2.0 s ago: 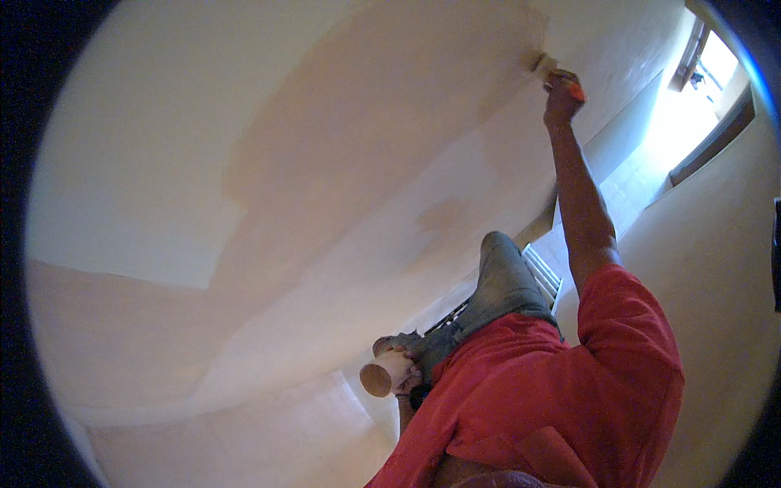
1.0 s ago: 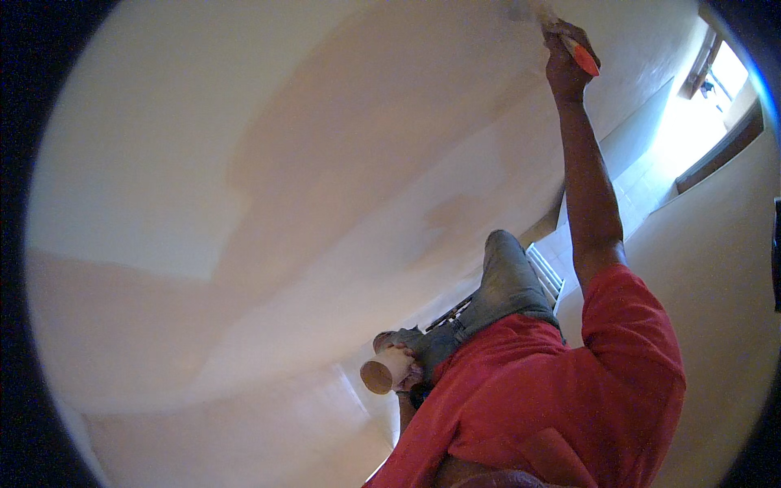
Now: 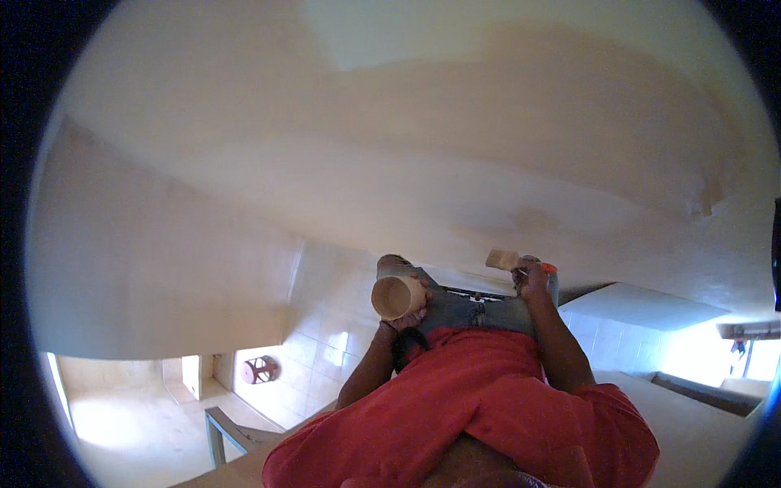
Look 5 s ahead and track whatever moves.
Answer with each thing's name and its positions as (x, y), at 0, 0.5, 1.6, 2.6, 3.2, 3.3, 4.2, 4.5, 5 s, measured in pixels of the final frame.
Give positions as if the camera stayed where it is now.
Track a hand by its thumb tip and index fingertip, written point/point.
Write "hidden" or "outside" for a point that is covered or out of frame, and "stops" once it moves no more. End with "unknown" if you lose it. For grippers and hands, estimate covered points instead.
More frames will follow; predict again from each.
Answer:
paintbrush with orange-tipped handle: (517, 262) (520, 261) (486, 272) (489, 267) (483, 272) (474, 273) (487, 270) (480, 267) (502, 257)
small white paint cup: (398, 298) (427, 279) (458, 269) stops
left hand: (395, 281)/(419, 279) (407, 266)/(434, 260) (434, 253)/(457, 251) stops
right hand: (521, 260)/(524, 259) (523, 258)/(527, 254) (480, 275)/(484, 263) (479, 270)/(483, 261) (473, 277)/(475, 267) (464, 279)/(466, 269) (475, 272)/(478, 263) (470, 272)/(471, 262) (511, 253)/(512, 247)

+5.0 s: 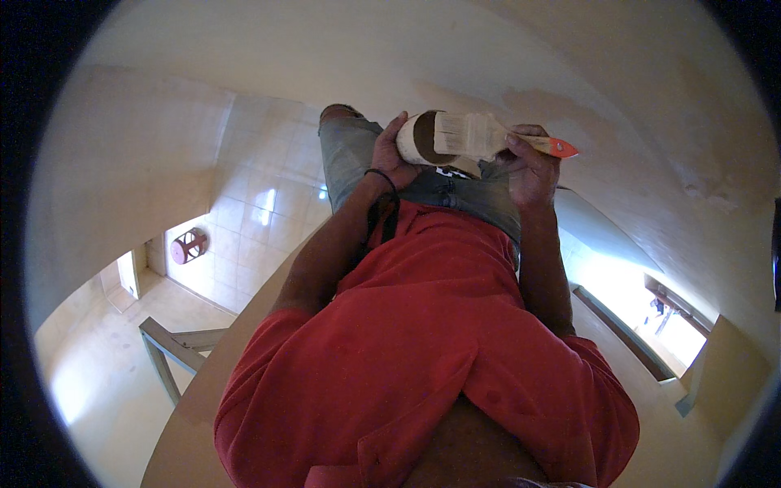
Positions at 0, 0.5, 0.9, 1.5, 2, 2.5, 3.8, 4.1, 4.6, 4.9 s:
paintbrush with orange-tipped handle: (500, 139) (490, 139) (481, 134) outside hidden hidden (700, 47) outside (689, 21) hidden
right hand: (515, 138)/(516, 131) (518, 134)/(510, 134) (511, 129)/(493, 129) outside unknown

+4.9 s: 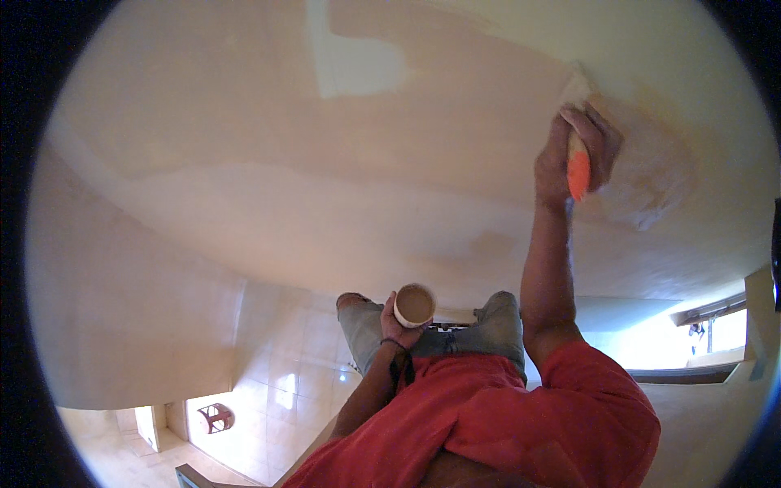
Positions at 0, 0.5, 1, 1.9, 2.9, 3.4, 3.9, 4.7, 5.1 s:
paintbrush with orange-tipped handle: (577, 126) (308, 63) outside (276, 2) (239, 84) outside (388, 146) (353, 118) (509, 91)
small white paint cup: (414, 306) (417, 305) (421, 302) (424, 299) (423, 291) (422, 293) (421, 297) (418, 300) (416, 301)
right hand: (563, 110)/(564, 108) (294, 80)/(290, 70) outside (257, 1)/outside (243, 86)/(233, 92) (225, 4)/(214, 4) (401, 151)/(389, 146) (344, 118)/(338, 116) (502, 97)/(510, 94)

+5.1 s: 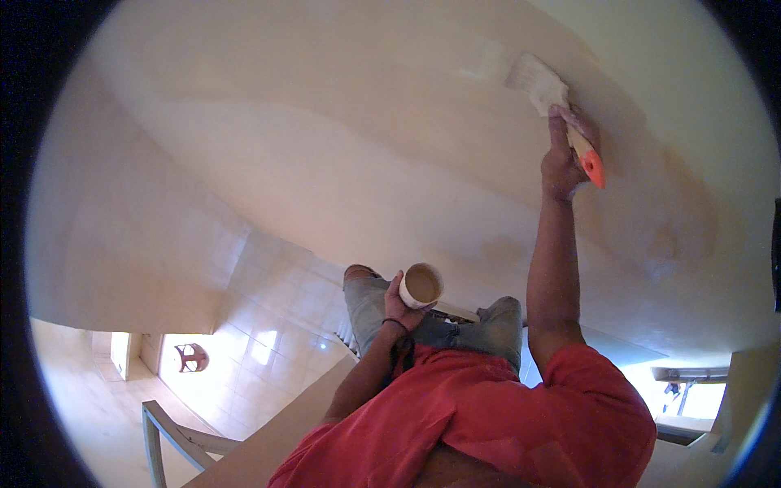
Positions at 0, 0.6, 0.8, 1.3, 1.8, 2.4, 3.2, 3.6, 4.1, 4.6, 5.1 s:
paintbrush with orange-tipped handle: (561, 112) (460, 93) (396, 73) (535, 87) (588, 135) (347, 65) (636, 156) (465, 17) (569, 48) (574, 153) (379, 104)
right hand: (554, 116)/(562, 115) (440, 100)/(438, 88) (379, 85)/(376, 76) (525, 80)/(532, 79) (574, 121)/(577, 121) (344, 78)/(339, 69) (626, 128)/(634, 132) (448, 17)/(448, 8) (557, 40)/(564, 39) (558, 139)/(563, 140) (381, 116)/(379, 107)

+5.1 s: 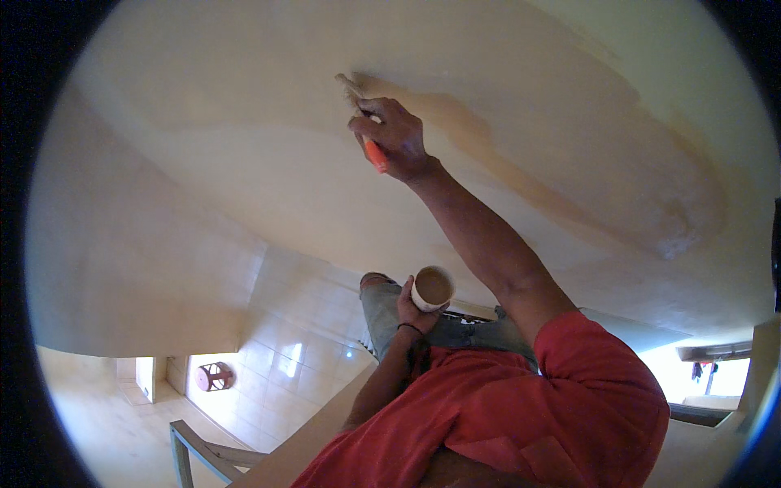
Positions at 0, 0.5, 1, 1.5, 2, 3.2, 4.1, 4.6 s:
paintbrush with orange-tipped handle: (364, 122) (563, 133) (432, 127) (487, 84) (463, 99) (496, 179) (515, 288) (515, 287)
left hand: (421, 281)/(430, 273) (417, 280)/(427, 273) (410, 277)/(429, 271) (406, 277)/(428, 272) (407, 277)/(426, 271) (401, 285)/(421, 278) (404, 277)/(427, 272) (407, 277)/(428, 270)
right hand: (368, 133)/(363, 125) (550, 129)/(557, 129) (429, 143)/(422, 139) (461, 86)/(462, 84) (445, 99)/(434, 99) (483, 184)/(488, 180) (526, 284)/(521, 285) (524, 284)/(520, 283)

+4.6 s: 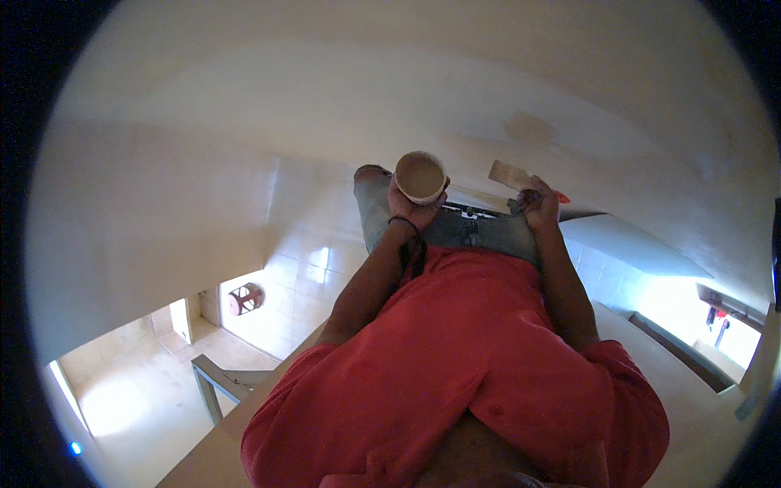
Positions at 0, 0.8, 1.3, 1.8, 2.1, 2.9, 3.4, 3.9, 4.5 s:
paintbrush with orange-tipped handle: (526, 182) (517, 171) (405, 60) (547, 108) (541, 128) (544, 182) (507, 161) (403, 83) (505, 65)
right hand: (536, 180)/(532, 178) (518, 167)/(519, 162) (406, 75)/(398, 65) (539, 113)/(539, 108) (539, 130)/(543, 124) (573, 188)/(566, 186) (534, 183)/(517, 173) (430, 97)/(405, 115) (526, 76)/(506, 80)

